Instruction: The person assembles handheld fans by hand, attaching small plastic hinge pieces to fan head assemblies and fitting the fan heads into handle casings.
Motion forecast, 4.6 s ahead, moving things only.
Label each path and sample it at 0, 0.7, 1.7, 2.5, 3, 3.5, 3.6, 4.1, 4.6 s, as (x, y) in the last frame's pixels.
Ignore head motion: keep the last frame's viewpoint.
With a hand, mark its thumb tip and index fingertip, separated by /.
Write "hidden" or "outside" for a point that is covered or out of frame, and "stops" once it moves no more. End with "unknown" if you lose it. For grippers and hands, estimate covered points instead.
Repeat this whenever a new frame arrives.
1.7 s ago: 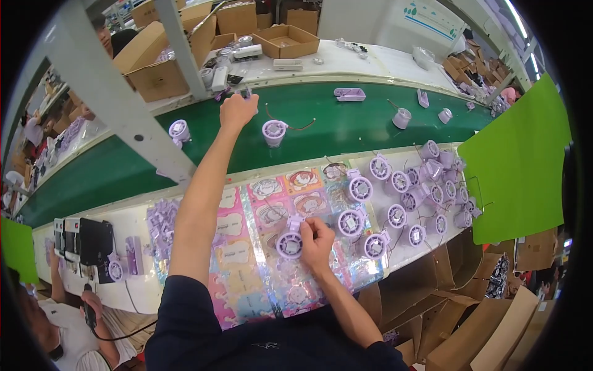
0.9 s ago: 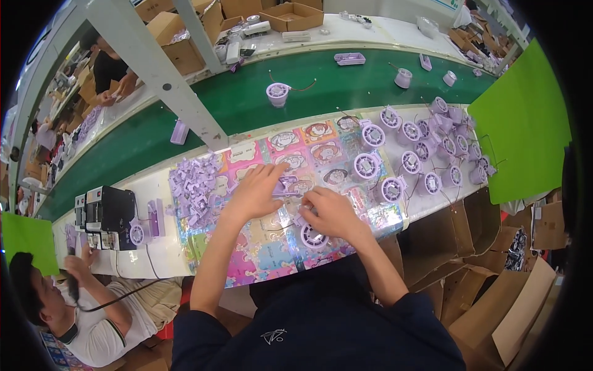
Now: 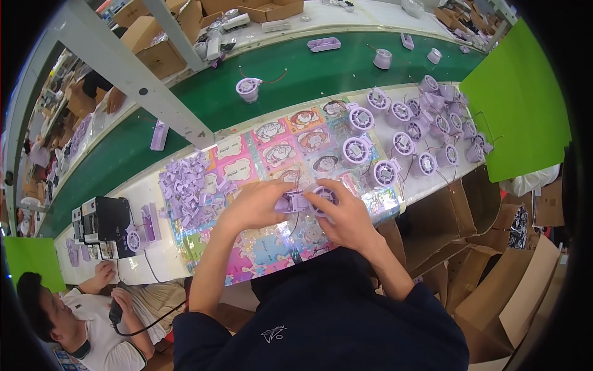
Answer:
purple round fan head: (323, 200) (318, 194) (261, 70) stops
purple handle casing: (288, 202) (284, 195) (260, 99) stops
purple round fan head: (247, 89) (247, 89) (247, 89) (242, 179) (236, 225) (230, 220) (234, 214) (235, 213) (229, 226)
small purple hinge piece: hidden hidden hidden hidden hidden (266, 185) (271, 196) (271, 197) (269, 207)
left hand: (284, 216)/(292, 186) (295, 202)/(292, 183) (262, 69)/(259, 63) (274, 182)/(264, 165) (273, 220)/(265, 204) (268, 216)/(259, 198) (270, 213)/(259, 194) (271, 212)/(262, 195) (265, 215)/(253, 205)
right hand: (323, 215)/(310, 194) (323, 205)/(308, 186) (317, 195)/(317, 186) (322, 188)/(321, 182) (224, 186)/(218, 171) (272, 189)/(263, 173) (279, 199)/(268, 185) (276, 197)/(270, 184) (273, 211)/(266, 197)

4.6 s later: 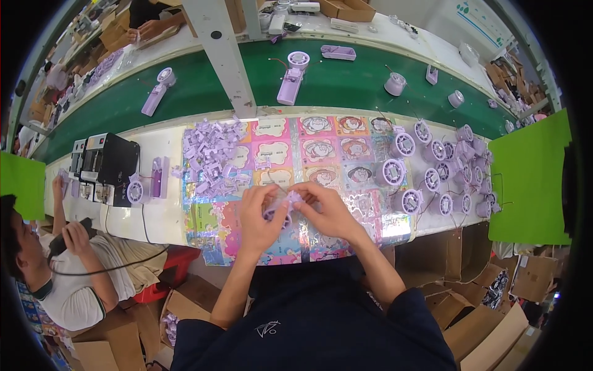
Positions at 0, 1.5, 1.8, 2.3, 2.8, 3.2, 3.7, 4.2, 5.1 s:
purple round fan head: (278, 213) (333, 180) (341, 173) (335, 177) (335, 184) (365, 212) (372, 208) (360, 208) (276, 96)
purple handle casing: (338, 53) (338, 53) (325, 52) (349, 90) (296, 135) (299, 153) (325, 195) (319, 196) (251, 136)
small purple hinge piece: (294, 199) (332, 169) (334, 172) (332, 168) (339, 184) (345, 197) (339, 199) (330, 199) (260, 118)
left hand: (287, 206)/(279, 192) (319, 66)/(329, 50) (304, 59)/(308, 42) (338, 107)/(336, 82) (293, 159)/(282, 125) (282, 159)/(306, 139) (310, 207)/(328, 180) (318, 206)/(324, 187) (262, 123)/(259, 116)
right hand: (297, 204)/(293, 189) (339, 165)/(338, 165) (341, 164)/(341, 166) (341, 161)/(340, 164) (316, 199)/(329, 171) (348, 228)/(351, 203) (349, 218)/(365, 195) (348, 217)/(349, 198) (277, 181)/(278, 171)

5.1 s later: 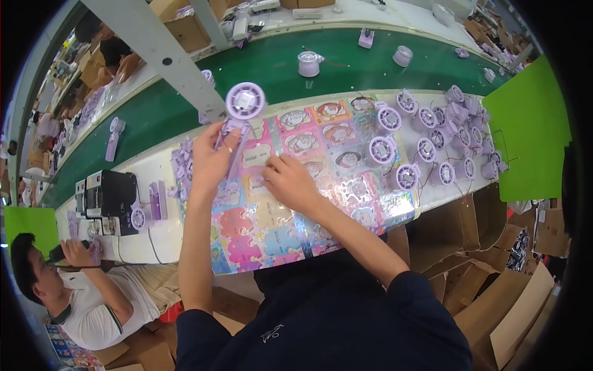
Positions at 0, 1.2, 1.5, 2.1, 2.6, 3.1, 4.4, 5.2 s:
purple round fan head: (245, 100) (245, 53) stops
purple handle casing: (230, 144) (184, 106) stops
purple round fan head: (309, 63) (304, 75) (288, 123) (290, 178) (291, 186) (288, 195) (285, 179) (269, 190)
purple handle casing: (366, 38) (366, 38) (366, 38) (366, 38) (366, 38) (366, 38) (302, 47) (288, 130)
small purple hinge piece: hidden (316, 159) (321, 157) (308, 162) (304, 170) (300, 177) (296, 169) (275, 172)
left hand: (238, 129)/(235, 123) (306, 74)/(305, 66) (291, 125)/(283, 110) (288, 174)/(290, 158) (292, 179)/(295, 166) (289, 179)/(289, 177) (285, 172)/(287, 169) (266, 178)/(275, 171)
right hand: (269, 182)/(267, 172) (314, 165)/(320, 158) (322, 162)/(325, 154) (312, 169)/(314, 154) (306, 177)/(305, 161) (297, 183)/(295, 171) (318, 64)/(314, 57) (291, 156)/(292, 153)

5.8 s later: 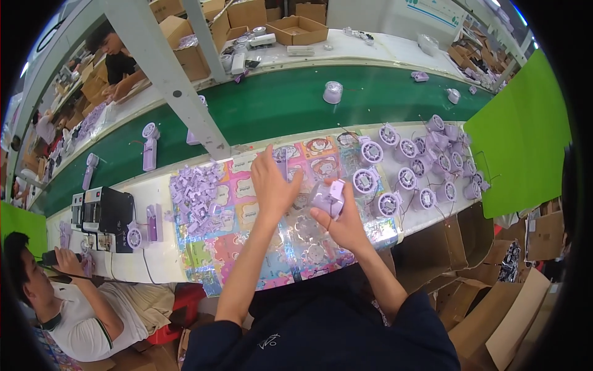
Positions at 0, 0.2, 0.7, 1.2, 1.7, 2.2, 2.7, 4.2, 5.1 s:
purple round fan head: (326, 200) (329, 202) (321, 211) (315, 212) (307, 211) (309, 212) (307, 206) (240, 95) (240, 95)
purple handle casing: (280, 164) (278, 171) (291, 211) (287, 214) (280, 212) (287, 215) (286, 220) (244, 121) (244, 121)
purple round fan head: (333, 92) (333, 92) (333, 92) (333, 92) (333, 92) (333, 92) (333, 92) (300, 97) (239, 240)
small purple hinge piece: (336, 188) (323, 199) (303, 212) hidden hidden hidden hidden hidden hidden
left hand: (295, 172)/(271, 148) (287, 182)/(274, 154) (294, 225)/(298, 199) (299, 224)/(299, 204) (292, 221)/(293, 202) (298, 223)/(298, 204) (297, 219)/(297, 202) (303, 114)/(305, 99) (257, 237)/(253, 231)
right hand: (313, 211)/(326, 183) (324, 212)/(332, 181) (326, 221)/(323, 192) (325, 221)/(316, 194) (320, 218)/(306, 196) (327, 214)/(310, 196) (326, 208)/(306, 189) (307, 209)/(306, 204) (289, 200)/(289, 197)

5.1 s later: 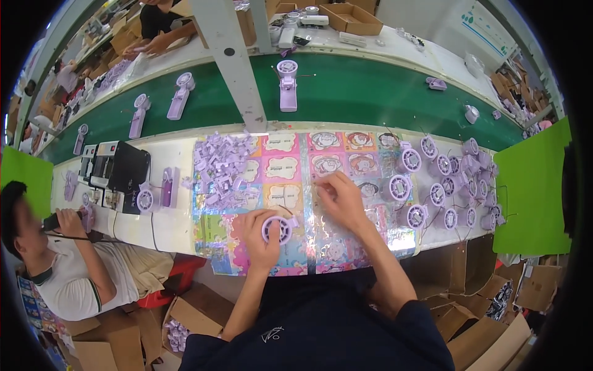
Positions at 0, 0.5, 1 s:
purple round fan head: (276, 230) (286, 233) (305, 217)
small purple hinge piece: hidden (251, 167) (304, 206)
right hand: (320, 189)/(320, 185) (265, 183)/(257, 173) (302, 213)/(299, 198)

